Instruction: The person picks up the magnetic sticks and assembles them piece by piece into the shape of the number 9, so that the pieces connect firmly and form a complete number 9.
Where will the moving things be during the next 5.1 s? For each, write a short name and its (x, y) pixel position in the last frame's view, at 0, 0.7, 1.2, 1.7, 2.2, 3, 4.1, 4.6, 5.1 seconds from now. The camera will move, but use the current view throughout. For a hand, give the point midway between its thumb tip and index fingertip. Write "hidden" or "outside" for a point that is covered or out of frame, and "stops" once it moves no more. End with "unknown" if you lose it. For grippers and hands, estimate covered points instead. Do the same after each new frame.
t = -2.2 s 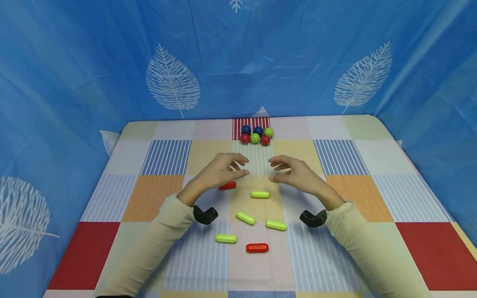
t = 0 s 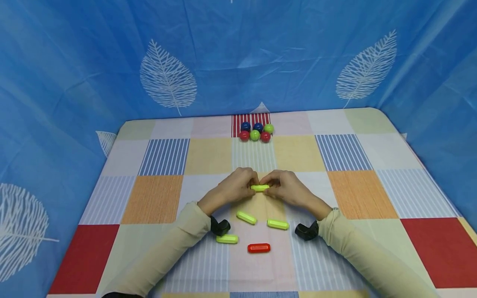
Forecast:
lime green magnetic stick: (260, 188) (259, 177) (256, 168) (255, 161) stops
left hand: (257, 190) (256, 180) (255, 170) (254, 163) stops
right hand: (264, 188) (263, 178) (261, 168) (259, 161) (258, 161) (259, 161) (266, 136) stops

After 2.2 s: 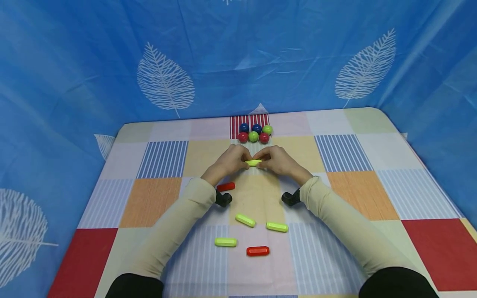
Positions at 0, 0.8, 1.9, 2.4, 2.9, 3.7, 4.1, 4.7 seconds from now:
red magnetic ball: (265, 138) (265, 138) (264, 139) (264, 139) (265, 140) (283, 145) (289, 150) (289, 158)
right hand: (257, 162) (257, 163) (264, 137) (264, 139) (266, 141) (283, 145) (289, 150) (290, 158)

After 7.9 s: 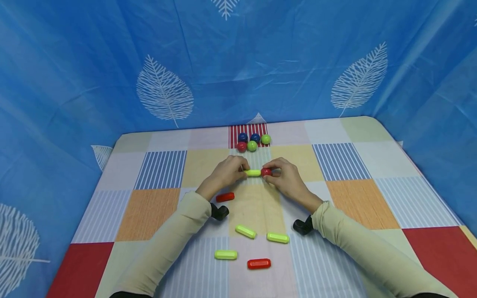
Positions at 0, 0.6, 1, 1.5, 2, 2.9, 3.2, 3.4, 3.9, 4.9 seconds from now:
red magnetic ball: (241, 147) (241, 147) (241, 147) (242, 146) (240, 149) (232, 166) (232, 172) (234, 173) (239, 173) (239, 174)
left hand: (250, 174) (240, 157) (237, 150) (244, 146) (242, 150) (233, 167) (234, 172) (236, 173) (241, 174) (241, 175)

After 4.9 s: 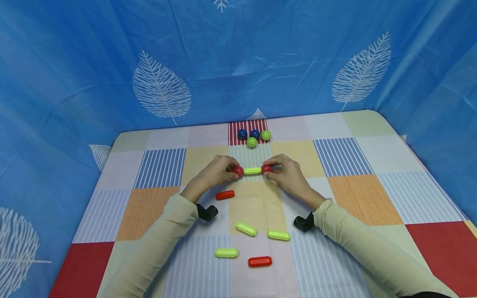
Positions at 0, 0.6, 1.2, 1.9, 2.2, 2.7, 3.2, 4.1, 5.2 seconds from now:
red magnetic stick: (225, 195) (225, 195) (225, 195) (225, 195) (226, 194) (228, 194) (231, 188) (232, 181) (231, 181)
left hand: (240, 173) (235, 174) (222, 184) (227, 196) (230, 195) (231, 195) (235, 188) (235, 181) (235, 181)
right hand: (267, 170) (266, 169) (266, 170) (266, 170) (266, 170) (267, 170) (267, 170) (267, 169) (252, 165)

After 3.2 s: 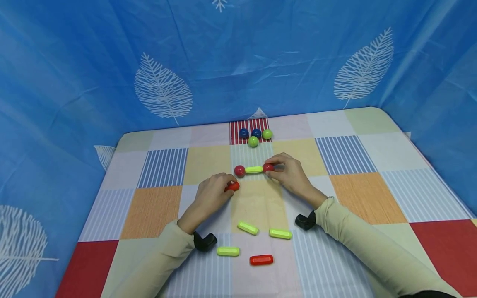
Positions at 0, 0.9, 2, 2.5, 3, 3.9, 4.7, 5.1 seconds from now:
right hand: (268, 168) (268, 168) (253, 164) (240, 170) stops

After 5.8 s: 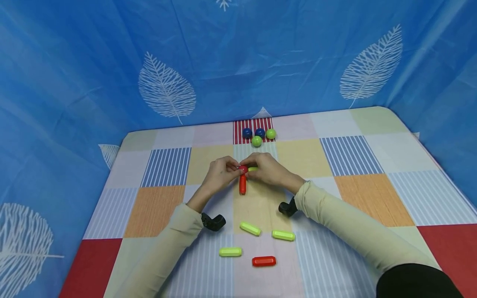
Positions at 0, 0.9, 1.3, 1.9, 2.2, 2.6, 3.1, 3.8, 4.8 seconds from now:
blue magnetic ball: (247, 133) (247, 133) (247, 133) (247, 133) (248, 134) (246, 134) (229, 141) (231, 186) (237, 202)
left hand: (242, 169) (243, 170) (242, 166) (251, 129) (252, 130) (250, 132) (234, 140) (237, 186) (243, 203)
right hand: (244, 170) (267, 166) (269, 168) (270, 170) (270, 171) (269, 171) (269, 170) stops

